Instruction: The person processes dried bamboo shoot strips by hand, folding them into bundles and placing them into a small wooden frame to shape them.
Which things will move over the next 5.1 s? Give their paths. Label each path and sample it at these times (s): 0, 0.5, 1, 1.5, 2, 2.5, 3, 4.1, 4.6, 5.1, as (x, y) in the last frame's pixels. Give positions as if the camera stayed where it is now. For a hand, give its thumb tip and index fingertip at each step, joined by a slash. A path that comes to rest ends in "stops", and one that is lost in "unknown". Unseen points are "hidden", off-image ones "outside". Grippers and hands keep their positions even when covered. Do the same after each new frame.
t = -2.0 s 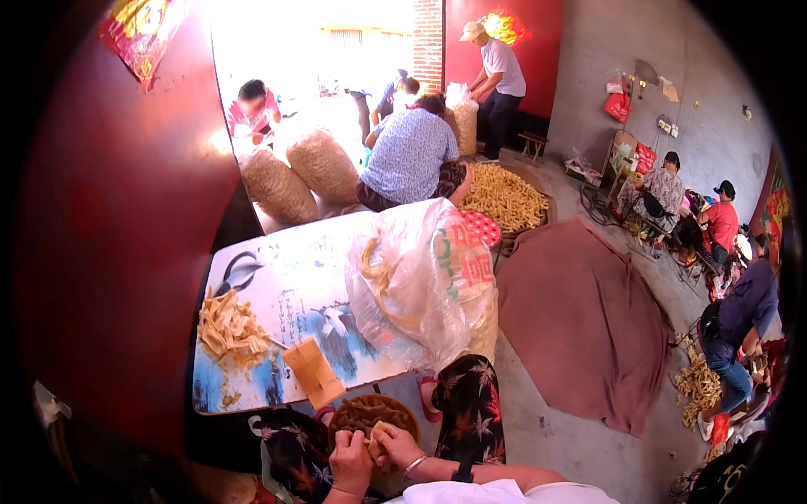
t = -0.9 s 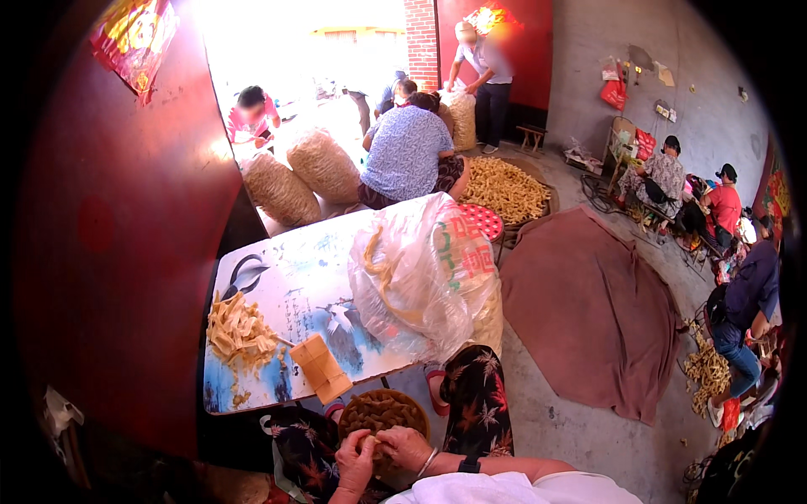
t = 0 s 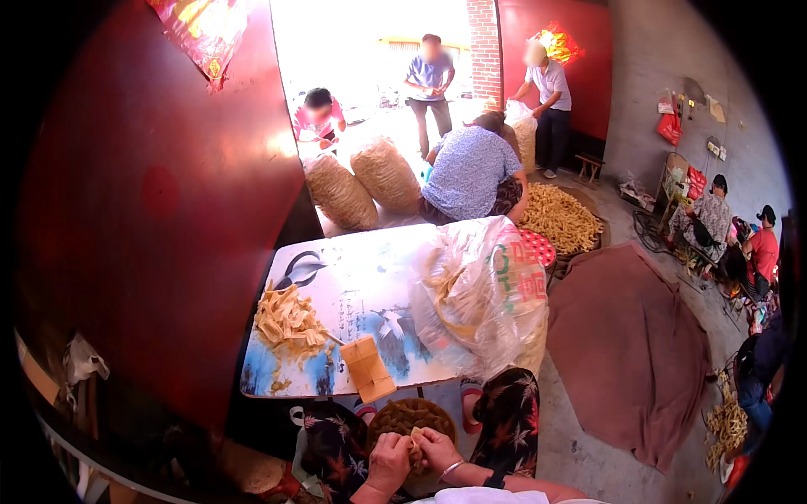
small folded bamboo shoot bundle: (415, 438) (403, 443) (398, 442) (392, 442) (389, 426) (404, 430) (401, 432) (415, 389) hidden hidden
left hand: (408, 448)/(410, 441) (401, 444)/(401, 440) (395, 446)/(391, 442) (385, 442)/(387, 441) (399, 438)/(400, 430) (403, 450)/(404, 455) (391, 455)/(393, 457) (301, 341)/(297, 333) (326, 414)/(328, 407) (327, 417)/(329, 410)
right hand: (413, 436)/(412, 439) (404, 444)/(405, 445) (404, 441)/(405, 442) (403, 443)/(405, 437) (406, 440)/(408, 431) (401, 429)/(403, 424) (401, 441)/(401, 442) (420, 391)/(420, 390) (443, 429)/(445, 421) (434, 438)/(433, 430)

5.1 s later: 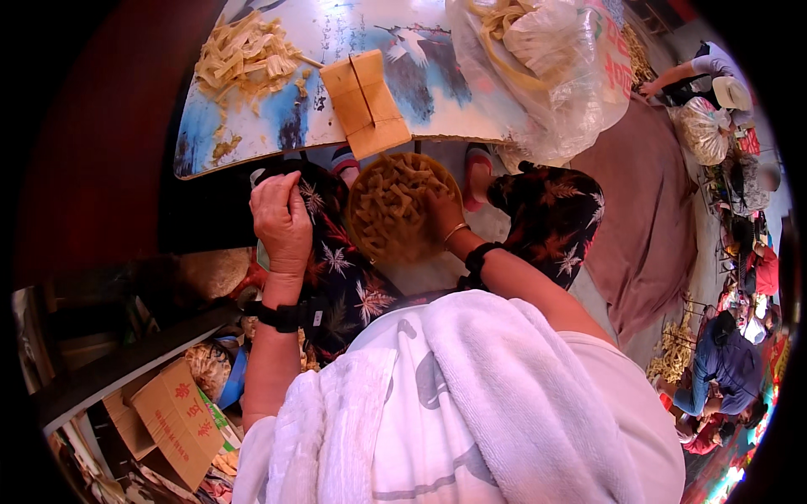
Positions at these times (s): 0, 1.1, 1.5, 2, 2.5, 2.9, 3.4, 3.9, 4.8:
long dried bamboo shoot strip: (514, 73) (514, 73) (514, 73) (526, 118) (509, 171) (508, 160) (471, 167) (511, 172) (489, 194)
left hand: (294, 185)/(296, 174) (300, 182)/(304, 170) (297, 190)/(299, 177) (339, 202)/(342, 191) (464, 181)/(478, 178) (426, 247)/(432, 230) (255, 337)/(270, 329) (398, 225)/(408, 202) (379, 314)/(388, 308)
right hand: (427, 209)/(427, 199) (409, 221)/(401, 207) (463, 117)/(455, 99) (460, 150)/(469, 150) (425, 321)/(425, 311) (507, 160)/(489, 150) (527, 99)/(520, 93) (452, 193)/(437, 202) (502, 137)/(478, 132)

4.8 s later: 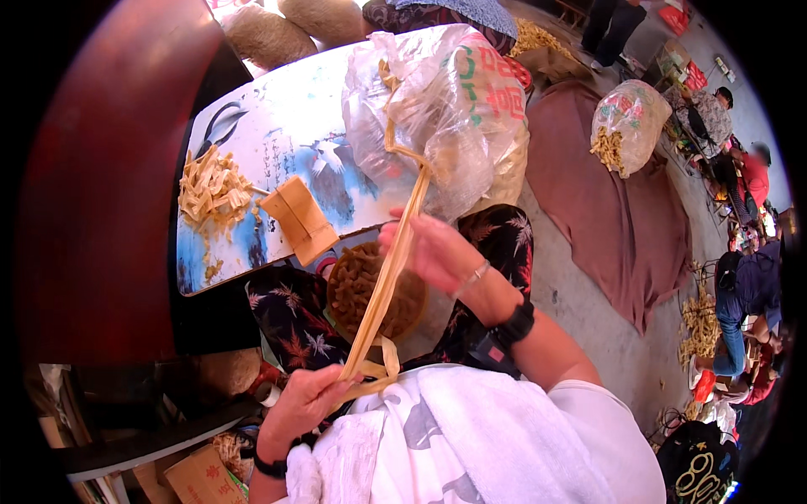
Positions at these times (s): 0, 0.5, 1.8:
long dried bamboo shoot strip: (391, 271) (320, 310) (390, 282)
left hand: (345, 383)/(354, 379) (220, 449)/(225, 434) (369, 309)/(367, 295)
right hand: (414, 213)/(397, 216) (423, 157)/(414, 158) (397, 273)/(382, 278)

